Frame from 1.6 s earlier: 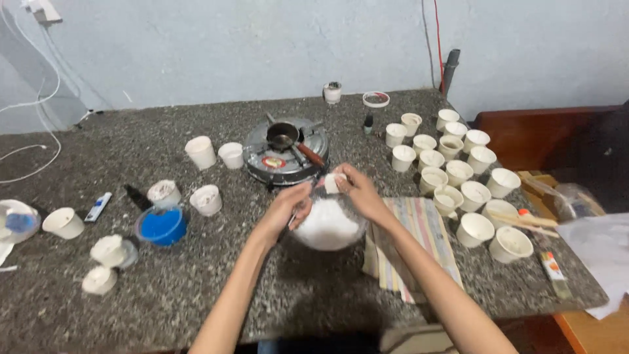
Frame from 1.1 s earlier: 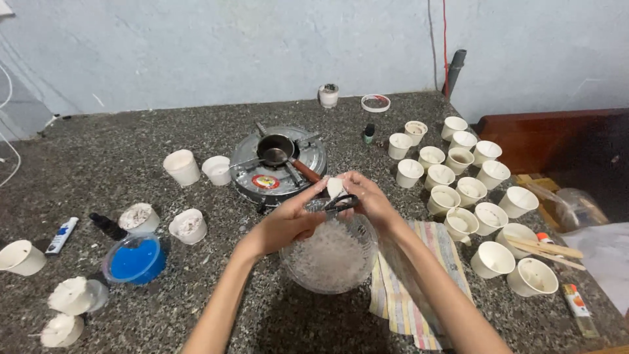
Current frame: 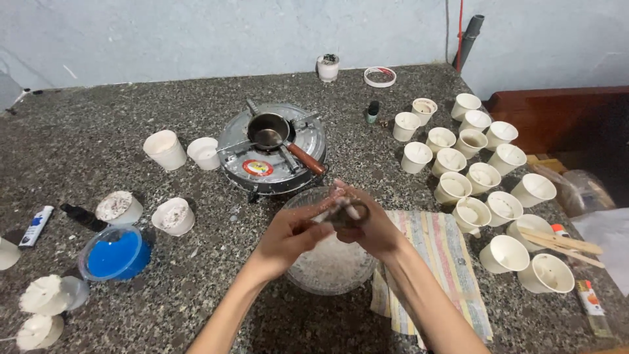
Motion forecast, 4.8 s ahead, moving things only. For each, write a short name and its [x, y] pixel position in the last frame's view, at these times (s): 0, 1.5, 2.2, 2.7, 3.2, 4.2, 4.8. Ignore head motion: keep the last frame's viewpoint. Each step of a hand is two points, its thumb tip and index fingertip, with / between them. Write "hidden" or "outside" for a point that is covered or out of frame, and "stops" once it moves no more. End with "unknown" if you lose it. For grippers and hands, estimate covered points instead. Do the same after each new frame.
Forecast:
black-handled scissors: [329, 218] [336, 231] [324, 211] [337, 229] [338, 225] [335, 225] [324, 213]
left hand: [330, 226]/[337, 196] [341, 238]/[335, 193] [323, 217]/[337, 191] [341, 235]/[340, 194] [338, 231]/[338, 198] [337, 232]/[336, 195] [329, 218]/[328, 197]
right hand: [339, 182]/[342, 206] [348, 177]/[341, 202] [331, 195]/[348, 219] [337, 194]/[339, 208] [343, 197]/[330, 204] [342, 182]/[338, 208] [337, 194]/[334, 216]

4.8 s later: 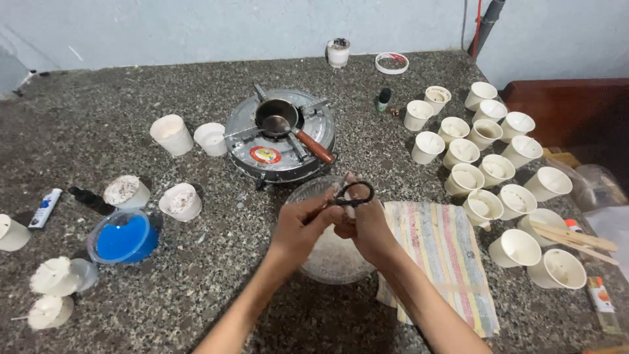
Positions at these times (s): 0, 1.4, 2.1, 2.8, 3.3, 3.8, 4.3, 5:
black-handled scissors: [332, 202] [342, 212] [348, 217] [345, 219] [343, 216] [344, 217] [347, 220] [331, 214]
white wax chunk: [347, 195] [354, 195] [356, 197] [354, 196] [355, 195] [356, 196] [361, 193] [354, 186]
left hand: [337, 207]/[336, 186] [346, 221]/[344, 192] [356, 222]/[355, 180] [350, 229]/[348, 188] [344, 222]/[346, 188] [343, 222]/[345, 192] [349, 228]/[349, 192] [340, 210]/[352, 191]
right hand: [345, 182]/[343, 204] [359, 170]/[347, 196] [354, 190]/[352, 201] [351, 171]/[350, 199] [363, 164]/[350, 183] [351, 189]/[343, 195] [354, 183]/[350, 191] [376, 166]/[352, 179]

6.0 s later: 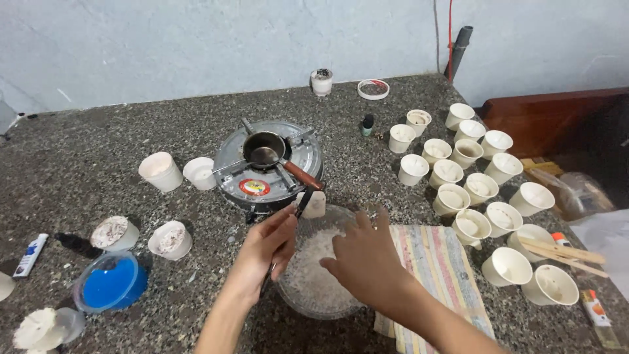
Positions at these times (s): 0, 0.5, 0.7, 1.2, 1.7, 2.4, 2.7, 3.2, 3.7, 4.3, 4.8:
black-handled scissors: [294, 218] [312, 238] [317, 241] [309, 232] [304, 230] [310, 227] [314, 233] [322, 247] [333, 249] [308, 227] [315, 236]
white wax chunk: [313, 205] [323, 225] [326, 232] [335, 250] [338, 260] [342, 237] [344, 227] [338, 217] [340, 221] [332, 208] [331, 207]
left hand: [296, 219]/[307, 207] [319, 244]/[310, 230] [323, 246]/[319, 224] [314, 239]/[312, 217] [309, 236]/[301, 219] [312, 231]/[300, 251] [314, 236]/[330, 232] [330, 256]/[325, 211] [333, 262]/[328, 219] [314, 236]/[315, 217] [318, 242]/[312, 200]
right hand: [319, 261]/[341, 249] [340, 284]/[354, 295] unknown

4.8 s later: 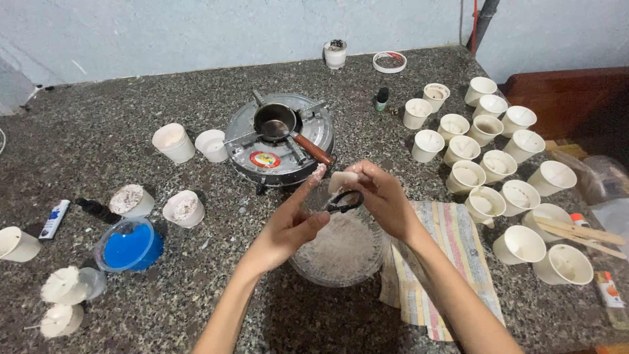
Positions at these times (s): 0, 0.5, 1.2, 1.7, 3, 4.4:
black-handled scissors: [325, 208] [341, 225] [350, 231] stops
white wax chunk: [342, 182] [353, 194] [357, 201] stops
left hand: [328, 214]/[323, 173] [344, 234]/[342, 186] [348, 236]/[343, 192] stops
right hand: [343, 178]/[342, 180] [354, 174]/[346, 188] [351, 189]/[335, 196] [350, 190]/[342, 203] [358, 177]/[350, 193] [363, 173]/[353, 186]

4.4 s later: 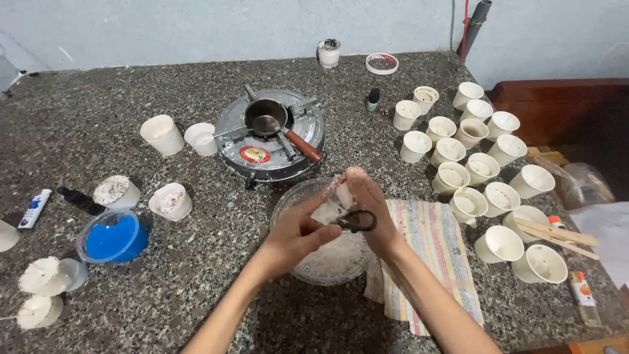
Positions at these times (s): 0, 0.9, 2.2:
black-handled scissors: [336, 223] [328, 214] [327, 208]
left hand: [338, 230]/[334, 189] [327, 220]/[332, 193] [329, 218]/[329, 226]
right hand: [352, 169]/[343, 182] [339, 207]/[352, 217] [337, 190]/[339, 205]

